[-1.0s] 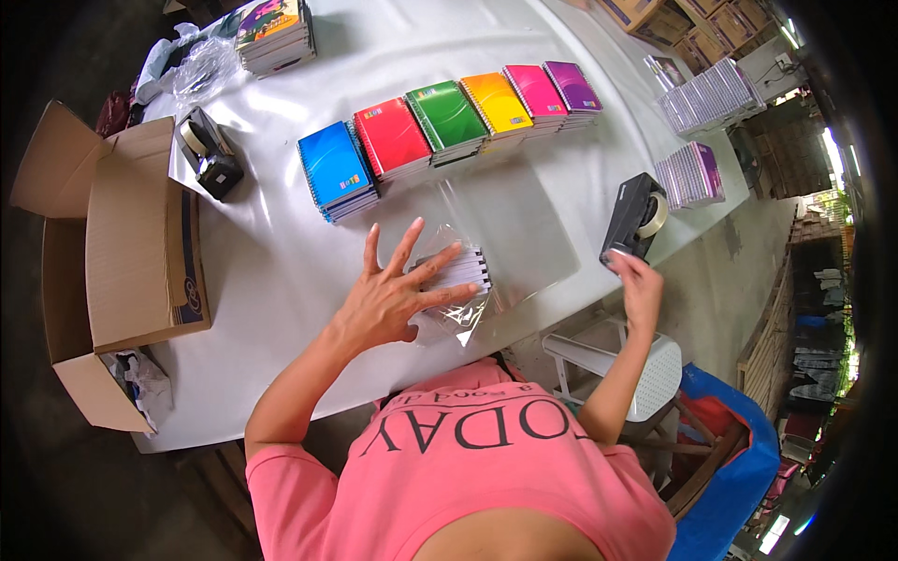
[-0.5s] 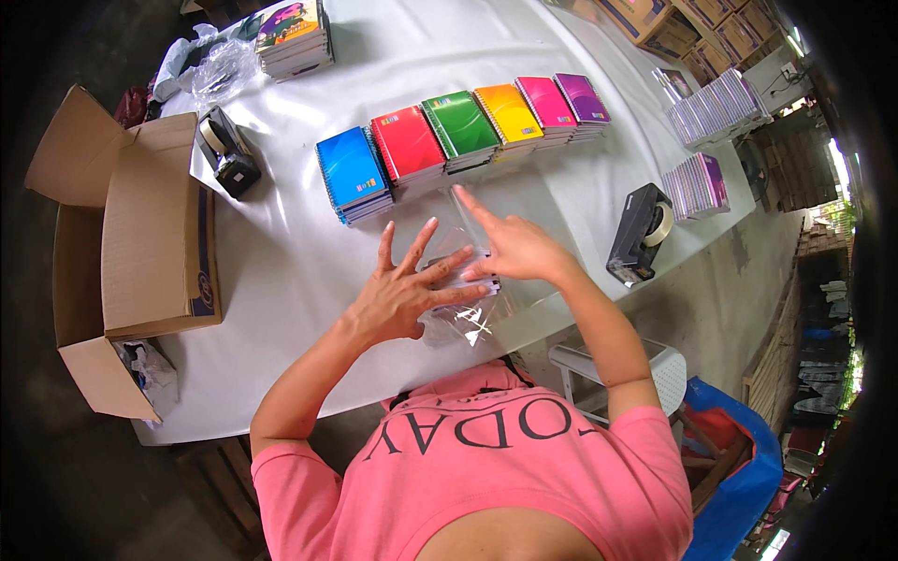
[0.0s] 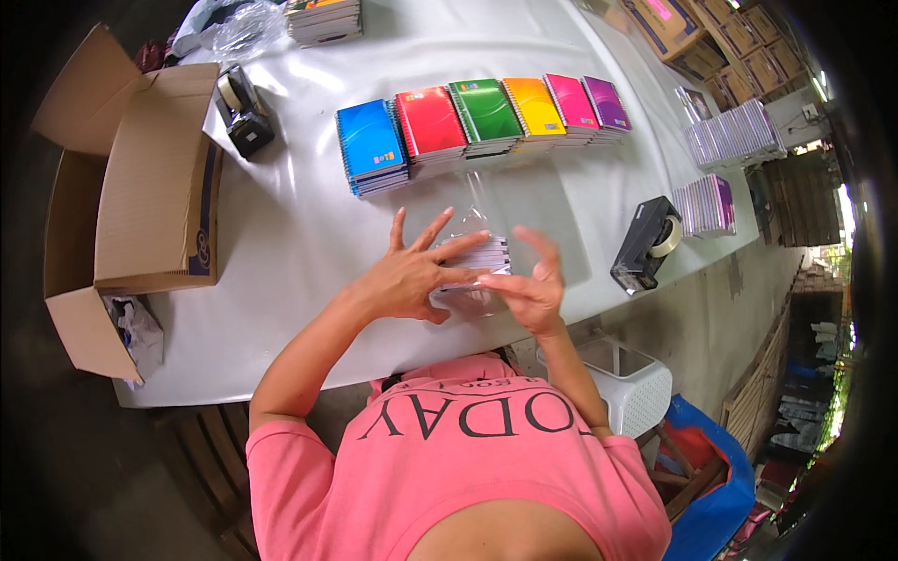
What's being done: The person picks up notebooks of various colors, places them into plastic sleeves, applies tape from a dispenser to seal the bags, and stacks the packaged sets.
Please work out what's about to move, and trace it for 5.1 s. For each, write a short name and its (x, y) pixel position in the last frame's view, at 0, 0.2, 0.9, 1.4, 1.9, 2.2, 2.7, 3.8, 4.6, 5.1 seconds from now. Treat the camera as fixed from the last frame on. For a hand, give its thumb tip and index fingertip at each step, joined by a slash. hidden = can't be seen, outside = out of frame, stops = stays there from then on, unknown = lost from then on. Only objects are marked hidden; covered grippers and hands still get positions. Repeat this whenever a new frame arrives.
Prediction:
stack of spiral notebooks in clear plastic sleeve: (471, 266) (475, 262) (468, 266) (460, 267) (469, 269) (469, 267) (466, 271) (468, 273) (471, 274) (540, 262)
left hand: (437, 319)/(486, 277) (471, 293)/(488, 272) (462, 254)/(461, 245) (463, 285)/(459, 248) (463, 261)/(453, 245) (458, 260)/(462, 250) (457, 294)/(467, 253) (450, 297)/(470, 285) (452, 303)/(467, 267) (512, 319)/(566, 329)
right hand: (488, 289)/(481, 278) (494, 281)/(521, 220) (473, 255)/(475, 245) (472, 250)/(475, 243) (480, 258)/(481, 246) (478, 261)/(476, 247) (492, 285)/(482, 276) (627, 309)/(632, 304) (472, 285)/(461, 318) (587, 279)/(543, 268)

